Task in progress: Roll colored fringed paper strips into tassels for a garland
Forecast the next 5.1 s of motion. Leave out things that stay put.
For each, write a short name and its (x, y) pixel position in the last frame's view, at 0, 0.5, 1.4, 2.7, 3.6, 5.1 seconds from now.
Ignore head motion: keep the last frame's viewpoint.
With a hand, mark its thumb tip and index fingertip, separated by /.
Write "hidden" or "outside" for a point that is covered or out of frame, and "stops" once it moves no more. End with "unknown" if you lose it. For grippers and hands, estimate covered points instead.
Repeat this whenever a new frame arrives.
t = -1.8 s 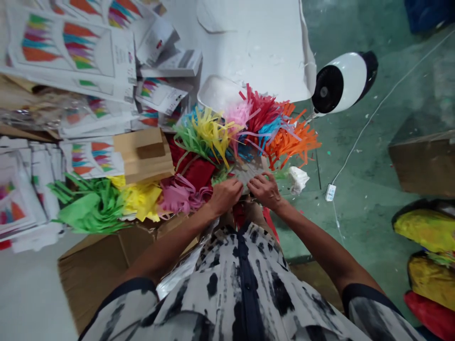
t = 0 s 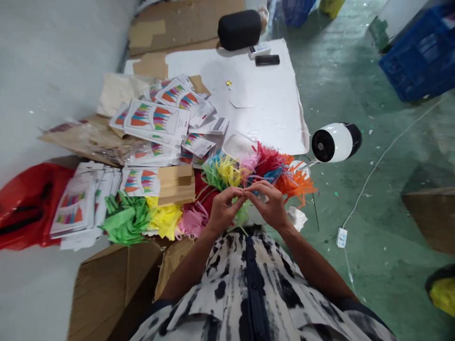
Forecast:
light green paper tassel: (242, 210) (216, 193) (212, 187) (244, 212) (257, 247) (214, 168)
left hand: (247, 198)/(246, 200) (216, 175)/(216, 175) (211, 170)/(212, 169) (248, 209)/(244, 204) (258, 235)/(257, 245) (221, 244)/(224, 248)
right hand: (246, 193)/(245, 191) (234, 151)/(233, 152) (229, 152)/(231, 153) (249, 204)/(250, 204) (257, 227)/(252, 231) (233, 241)/(234, 244)

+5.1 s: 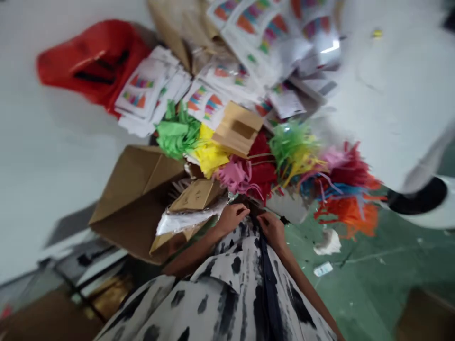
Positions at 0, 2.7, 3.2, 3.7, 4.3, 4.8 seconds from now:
white garland string: hidden (302, 333) (257, 278) outside (381, 323) (365, 314)
left hand: (247, 212)/(247, 216) (238, 234)/(234, 224) (176, 187)/(176, 198) (366, 333)/(326, 316) (351, 289)/(312, 280) (359, 302)/(327, 295)

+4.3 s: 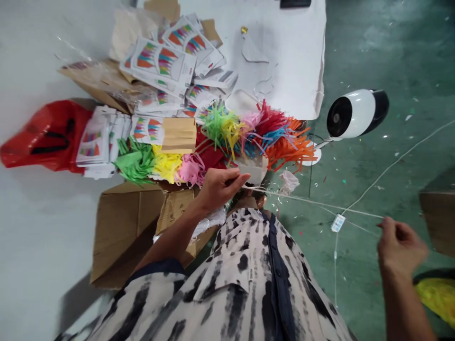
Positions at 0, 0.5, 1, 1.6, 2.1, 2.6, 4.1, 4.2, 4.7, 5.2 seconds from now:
white garland string: (309, 202) (317, 211) (370, 227) (315, 188) (289, 175) (308, 161) (296, 154) (296, 156) (296, 161) (293, 167)
orange paper tassel: hidden hidden hidden hidden (288, 152) (307, 145) (288, 156) (286, 159) (287, 160) (280, 163)
left hand: (250, 178)/(231, 190) (273, 189)/(252, 197) (344, 195)/(308, 201) (319, 180)/(296, 183) (278, 166)/(278, 170) (310, 147)/(306, 149) (299, 149)/(293, 150) (298, 150)/(293, 151) (297, 154)/(295, 156) (293, 164)/(292, 165)
right hand: (386, 220)/(378, 225) (381, 243)/(373, 249) (355, 243)/(352, 232) (311, 195)/(303, 200) (287, 174)/(282, 177) (307, 162)/(301, 165) (296, 154)/(290, 159) (294, 155)/(289, 160) (296, 160)/(292, 163) (291, 167)/(289, 167)

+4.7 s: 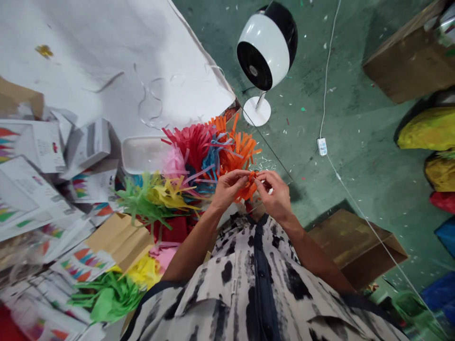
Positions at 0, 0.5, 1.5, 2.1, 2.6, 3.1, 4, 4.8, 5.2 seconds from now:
white garland string: (257, 180) (259, 185) (253, 190) (240, 188) (221, 185) (210, 179) (220, 177) stops
orange paper tassel: (247, 189) (244, 194) (246, 206) (233, 206) (219, 206) (220, 202) (208, 218) (210, 216) (212, 216)
blue paper tassel: hidden hidden hidden (211, 169) (208, 172) (210, 177) (218, 199) (220, 198) (222, 200)
left hand: (251, 178)/(251, 175) (257, 186)/(257, 182) (248, 189)/(247, 189) (229, 203)/(233, 206) (213, 189)/(214, 193) (205, 186)/(207, 189) (217, 182)/(219, 179) (213, 179)/(216, 178) (213, 180)/(215, 183)
right hand: (256, 180)/(255, 184) (258, 187)/(255, 188) (252, 192)/(253, 197) (240, 192)/(237, 193) (226, 190)/(220, 188) (217, 184)/(213, 182) (221, 189)/(219, 191) stops

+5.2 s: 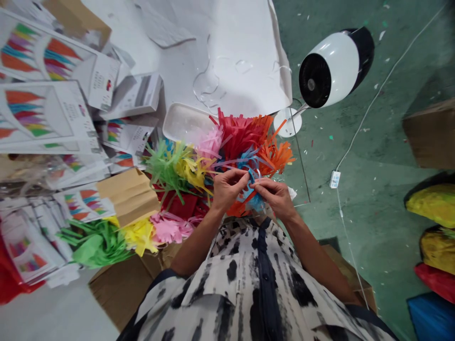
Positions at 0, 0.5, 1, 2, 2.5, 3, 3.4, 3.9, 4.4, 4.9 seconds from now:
white garland string: (256, 175) (258, 177) (261, 177) (255, 185) (256, 186) (255, 183) (254, 183) (253, 183) (255, 182) (256, 194)
orange paper tassel: (237, 207) (238, 215) (239, 220) (242, 215) (243, 214) (243, 212) (242, 210) stops
blue paper tassel: (254, 197) (254, 201) (257, 204) (244, 200) (244, 198) (242, 196) (241, 194) (239, 194) (243, 198) (244, 196)
left hand: (252, 175)/(249, 178) (253, 185)/(250, 182) (254, 190)/(247, 186) (249, 184)/(251, 177) (249, 185)/(251, 179) (248, 183)/(252, 176) (248, 181)/(252, 176) (245, 182)/(249, 176) (254, 188)/(245, 185) (255, 195)/(259, 194)
right hand: (255, 186)/(251, 187) (257, 188)/(251, 189) (260, 186)/(254, 190) (260, 192)/(259, 200) (260, 193)/(260, 201) (258, 194)/(259, 201) (257, 191)/(257, 199) (257, 189)/(257, 198) (256, 189)/(253, 185) (255, 186)/(253, 187)

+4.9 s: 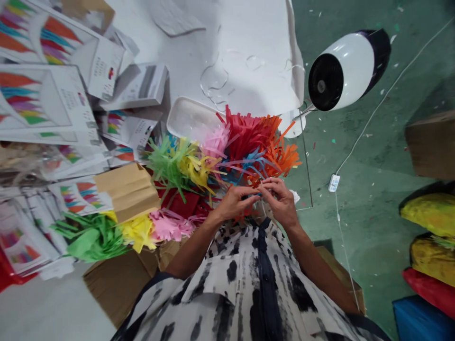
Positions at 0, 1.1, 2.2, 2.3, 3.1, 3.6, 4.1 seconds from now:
white garland string: (262, 197) (244, 179) (243, 176) (243, 175) (242, 175) (238, 175) (238, 177)
orange paper tassel: (243, 212) (232, 209) (230, 208) (230, 208) (231, 209) (228, 213) (231, 210)
blue paper tassel: (249, 199) (239, 192) (237, 193) (236, 193) (235, 193) (229, 200) (228, 199)
red paper tassel: (240, 144) (237, 149) (235, 168) (235, 169) (234, 179) (230, 187) (228, 186)
left hand: (260, 198)/(263, 197) (235, 166)/(235, 153) (238, 172)/(243, 170) (238, 173)/(242, 170) (234, 171)/(233, 171) (231, 174)/(232, 176) (233, 171)/(235, 179)
right hand: (261, 189)/(259, 190) (247, 181)/(241, 181) (244, 180)/(243, 183) (244, 179)/(244, 183) (243, 177)/(243, 180) (241, 180)/(242, 181) (238, 181)/(238, 183)

